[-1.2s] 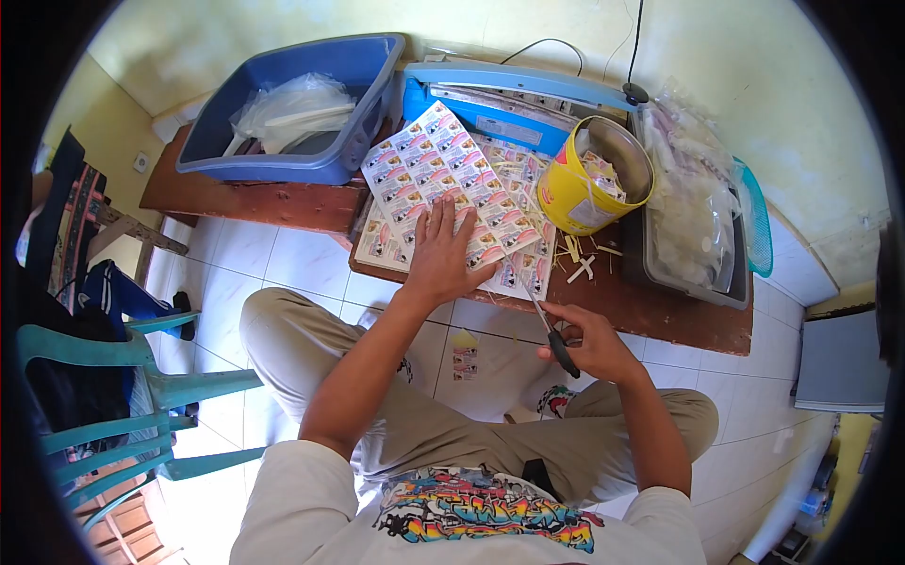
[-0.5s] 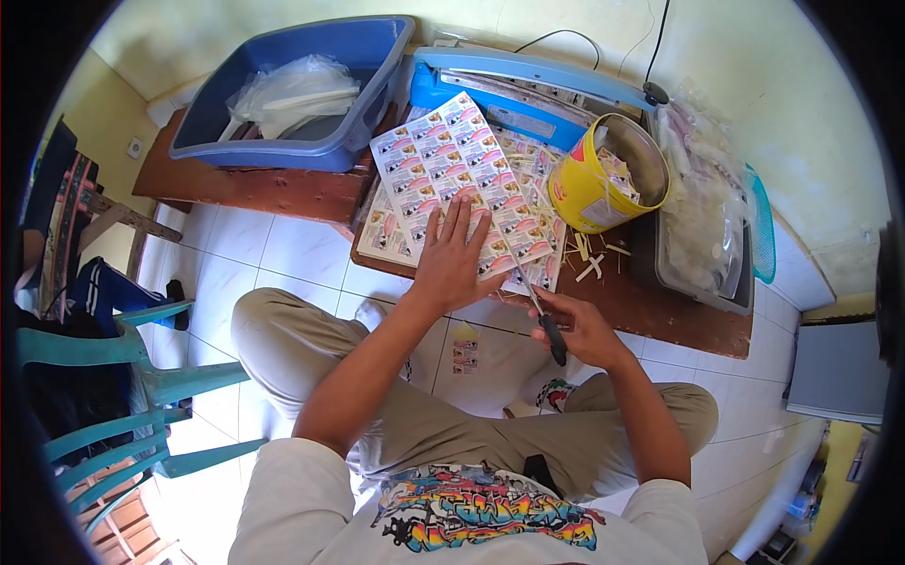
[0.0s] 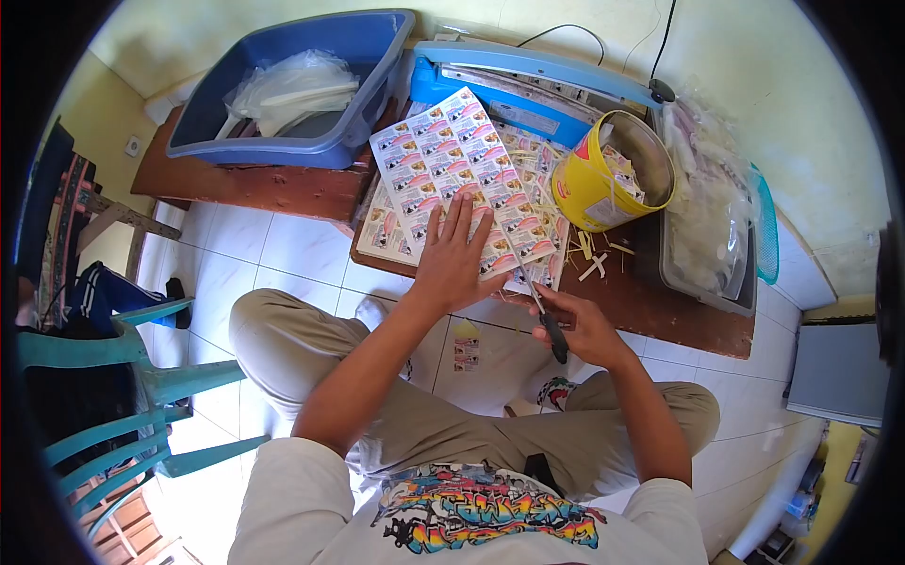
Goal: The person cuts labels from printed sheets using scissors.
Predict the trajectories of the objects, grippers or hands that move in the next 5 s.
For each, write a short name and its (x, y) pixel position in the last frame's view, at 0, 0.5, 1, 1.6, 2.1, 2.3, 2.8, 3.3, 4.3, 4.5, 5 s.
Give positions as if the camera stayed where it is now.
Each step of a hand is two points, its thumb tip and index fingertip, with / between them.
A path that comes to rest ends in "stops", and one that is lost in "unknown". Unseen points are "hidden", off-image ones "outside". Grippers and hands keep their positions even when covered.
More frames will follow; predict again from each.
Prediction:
black-handled scissors: (542, 309) (543, 309) (542, 308) (542, 308) (541, 304) (541, 304) (538, 301) (537, 300) (533, 290) stops
left hand: (505, 274)/(487, 210) (507, 273)/(487, 209) (507, 272)/(486, 209) (487, 235)/(468, 197) (479, 229)/(459, 188) unknown
right hand: (535, 336)/(535, 285) (536, 336)/(535, 283) (535, 335)/(534, 283) (535, 334)/(533, 283) (533, 329)/(531, 279) (533, 329)/(530, 278) (530, 323)/(529, 274) (527, 323)/(527, 271) (522, 311)/(524, 263) stops

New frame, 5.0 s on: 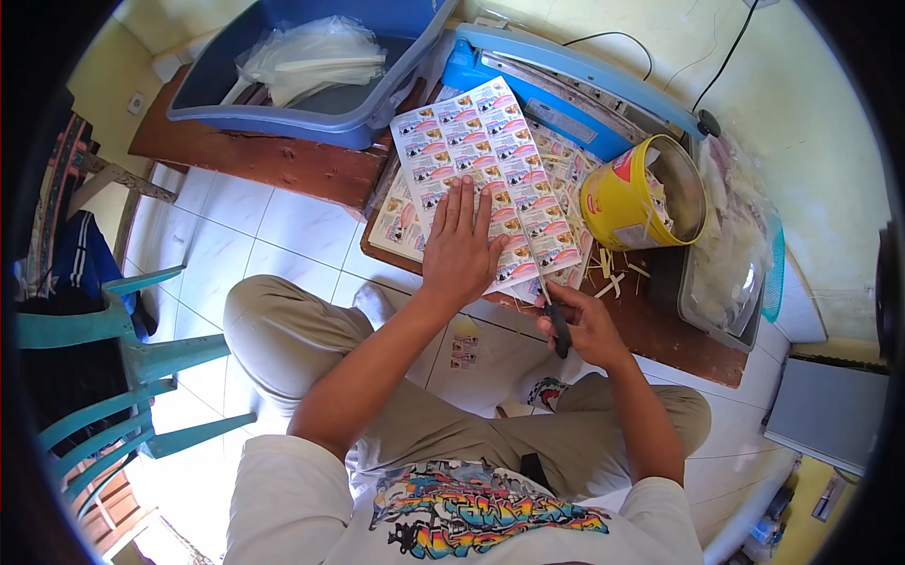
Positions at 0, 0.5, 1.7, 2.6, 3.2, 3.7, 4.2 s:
black-handled scissors: (550, 302) (549, 298) (544, 286) (544, 277) (542, 276) (541, 273) (536, 265)
right hand: (537, 324)/(541, 282) (537, 318)/(542, 279) (529, 305)/(539, 270) (530, 293)/(538, 267) (531, 295)/(538, 264) (530, 291)/(536, 264) (525, 281)/(531, 254)

